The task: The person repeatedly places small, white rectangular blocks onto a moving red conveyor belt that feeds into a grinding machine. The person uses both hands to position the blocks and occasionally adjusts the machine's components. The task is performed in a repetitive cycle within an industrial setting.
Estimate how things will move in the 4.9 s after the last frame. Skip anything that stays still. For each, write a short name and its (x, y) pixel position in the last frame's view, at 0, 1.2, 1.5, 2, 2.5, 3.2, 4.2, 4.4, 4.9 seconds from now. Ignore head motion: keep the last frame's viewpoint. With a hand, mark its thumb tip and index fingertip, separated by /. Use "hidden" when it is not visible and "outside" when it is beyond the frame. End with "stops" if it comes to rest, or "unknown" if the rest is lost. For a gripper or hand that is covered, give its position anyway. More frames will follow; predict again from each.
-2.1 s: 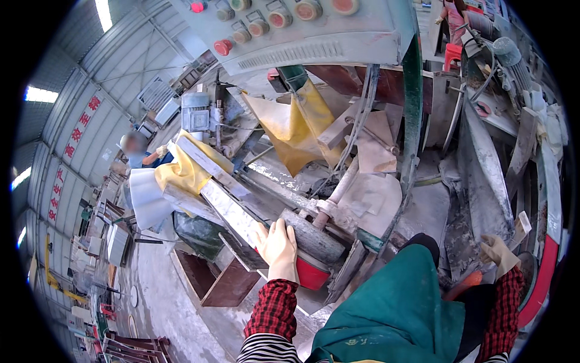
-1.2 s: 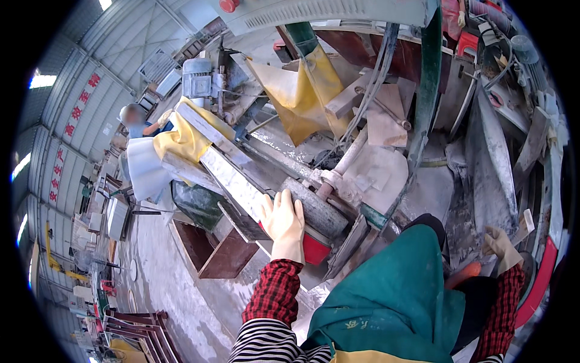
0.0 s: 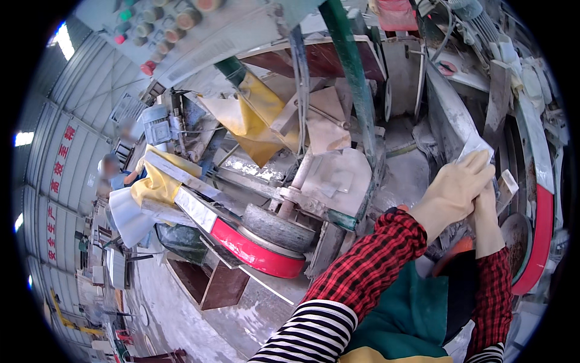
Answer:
small white rectangular block: (476, 149) (550, 204) (547, 191) hidden hidden hidden hidden hidden hidden
small white rectangular block: (199, 213) (199, 213) (199, 213) (199, 213) (192, 221) (220, 236) (490, 163) (519, 177) (544, 203)
left hand: (473, 197)/(483, 170) (238, 223)/(229, 217) (244, 225)/(235, 219) (248, 223)/(241, 219) (235, 219)/(217, 212) (259, 249)/(248, 233) (359, 191)/(356, 163) (252, 208)/(241, 193) (231, 222)/(223, 217)
right hand: (477, 168)/(472, 161) (529, 196)/(535, 203) (552, 207)/(553, 208) (530, 178)/(528, 169) (468, 201)/(465, 193) (462, 198)/(456, 192) (497, 175)/(496, 162) (521, 188)/(522, 182) (542, 207)/(545, 199)

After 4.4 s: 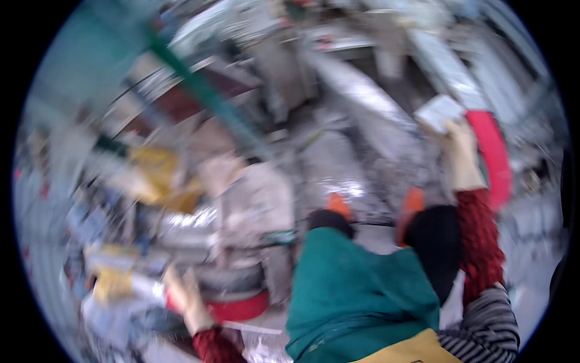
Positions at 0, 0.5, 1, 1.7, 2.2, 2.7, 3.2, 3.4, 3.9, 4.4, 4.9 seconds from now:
small white rectangular block: (440, 113) (480, 120) hidden hidden hidden hidden hidden hidden hidden hidden hidden
left hand: (191, 271)/(175, 262) (184, 290)/(177, 288) (192, 288)/(183, 284) (200, 286)/(190, 284) (203, 286)/(194, 285) (205, 288)/(195, 286) (209, 289)/(196, 286) (210, 290)/(197, 285) (215, 290)/(200, 286) (218, 291)/(202, 287) (224, 291)/(205, 286)
right hand: (446, 121)/(445, 114) (479, 124)/(480, 115) (458, 99)/(457, 100) (399, 162)/(394, 154) (398, 169)/(393, 160) stops

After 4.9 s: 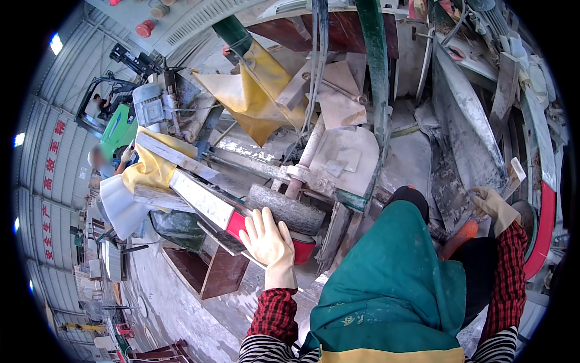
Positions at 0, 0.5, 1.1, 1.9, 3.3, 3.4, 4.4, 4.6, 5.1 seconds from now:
small white rectangular block: (216, 211) (216, 211) (213, 208) (418, 123) (552, 193) (552, 195) hidden hidden hidden
right hand: (475, 197)/(473, 189) (474, 198)/(472, 189) (473, 198)/(470, 190) (468, 159)/(456, 150) (543, 188)/(543, 190) (545, 189)/(544, 193) (474, 189)/(474, 182) (475, 196)/(473, 188) (480, 194)/(476, 188)

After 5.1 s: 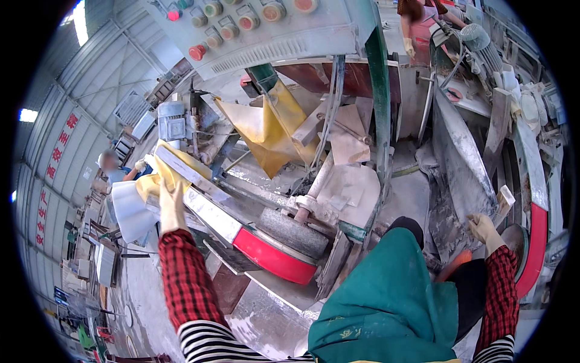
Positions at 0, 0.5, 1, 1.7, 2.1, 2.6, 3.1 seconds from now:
left hand: (178, 183)/(165, 176) (246, 219)/(228, 212) (238, 223)/(226, 216) (241, 226)/(230, 217) (251, 224)/(239, 219) (257, 223)/(246, 218) (260, 225)/(251, 221)
right hand: (471, 223)/(467, 218) (470, 225)/(468, 221) (466, 224)/(463, 219) (467, 222)/(463, 217) (472, 215)/(469, 212) (467, 194)/(465, 188) (465, 186)/(463, 177)

